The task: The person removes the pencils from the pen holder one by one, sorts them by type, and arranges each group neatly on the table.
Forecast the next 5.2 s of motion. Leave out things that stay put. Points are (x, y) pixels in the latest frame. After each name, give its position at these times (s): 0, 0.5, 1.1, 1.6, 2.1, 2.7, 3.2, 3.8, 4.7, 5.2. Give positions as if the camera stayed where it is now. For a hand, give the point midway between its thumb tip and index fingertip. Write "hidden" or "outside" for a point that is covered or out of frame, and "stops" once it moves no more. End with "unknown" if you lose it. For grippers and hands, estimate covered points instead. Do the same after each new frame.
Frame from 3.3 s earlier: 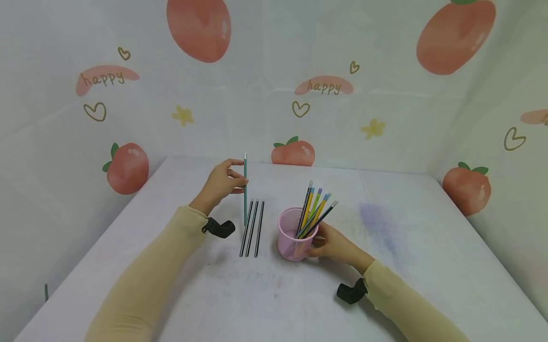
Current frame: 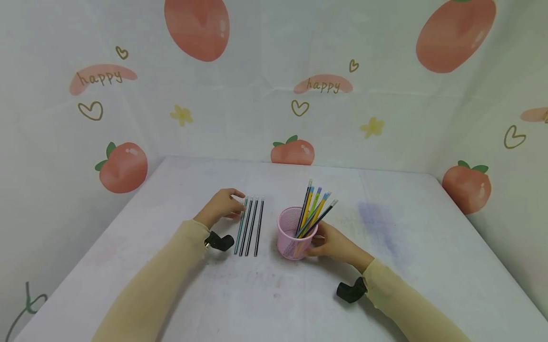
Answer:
teal pencil: (311, 219) (311, 219) (311, 219) (311, 219) (311, 219) (315, 220) (312, 219) (306, 203) (276, 175) (254, 186)
left hand: (242, 203) (256, 182) (290, 194) (305, 212) (311, 217) (312, 221) (312, 221) (304, 204) (274, 164) (252, 172)

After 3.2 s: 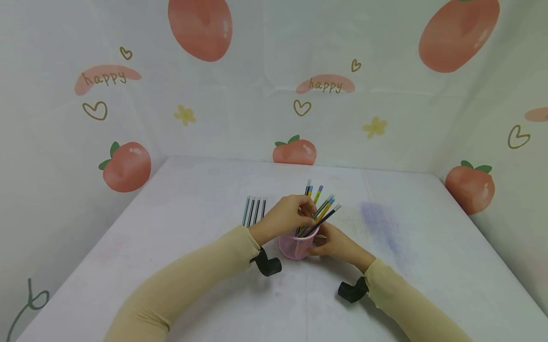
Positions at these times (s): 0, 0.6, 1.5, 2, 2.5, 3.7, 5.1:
teal pencil: (314, 219) (308, 202) (278, 175) (256, 185) (241, 207) (237, 223) (237, 223)
left hand: (313, 221) (306, 204) (276, 164) (254, 171) (240, 191) (237, 211) (237, 211)

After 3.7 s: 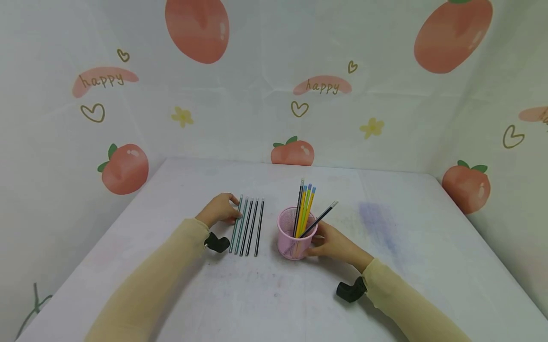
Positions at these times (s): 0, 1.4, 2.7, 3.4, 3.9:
left hand: (236, 212) (235, 212) (265, 185) (303, 213) (311, 220)

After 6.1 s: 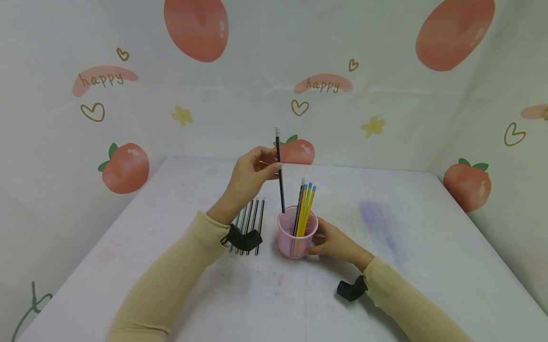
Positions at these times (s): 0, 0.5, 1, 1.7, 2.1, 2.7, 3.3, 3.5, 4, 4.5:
black pencil: (280, 171) (249, 170) (238, 190) (232, 220) (231, 221) (232, 221) (233, 222) (233, 222) (237, 214) (237, 214)
left hand: (277, 162) (245, 156) (234, 176) (231, 206) (229, 209) (230, 210) (230, 209) (230, 209) (238, 192) (267, 182)

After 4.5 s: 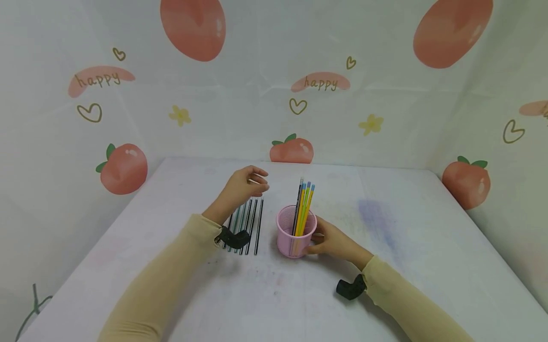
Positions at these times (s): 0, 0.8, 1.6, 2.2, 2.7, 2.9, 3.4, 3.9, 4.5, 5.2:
black pencil: (296, 209) (296, 209) (297, 209) (292, 203) (276, 174) (264, 165) (241, 169) (230, 192) (224, 214) (224, 220)
left hand: (266, 181) (291, 199) (296, 206) (291, 195) (272, 163) (259, 152) (236, 152) (227, 174) (223, 200) (223, 205)

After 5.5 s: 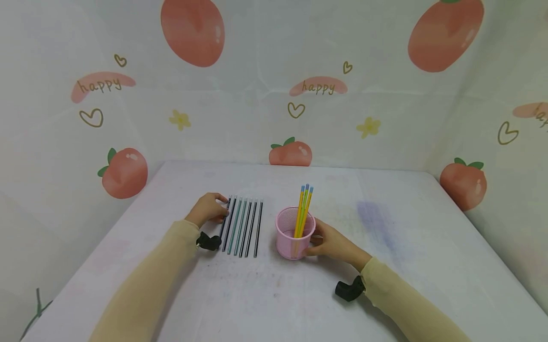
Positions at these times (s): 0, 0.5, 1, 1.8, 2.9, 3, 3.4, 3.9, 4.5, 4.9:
left hand: (224, 208) (224, 208) (222, 205) (252, 189) (278, 236) (279, 239) (280, 241) stops

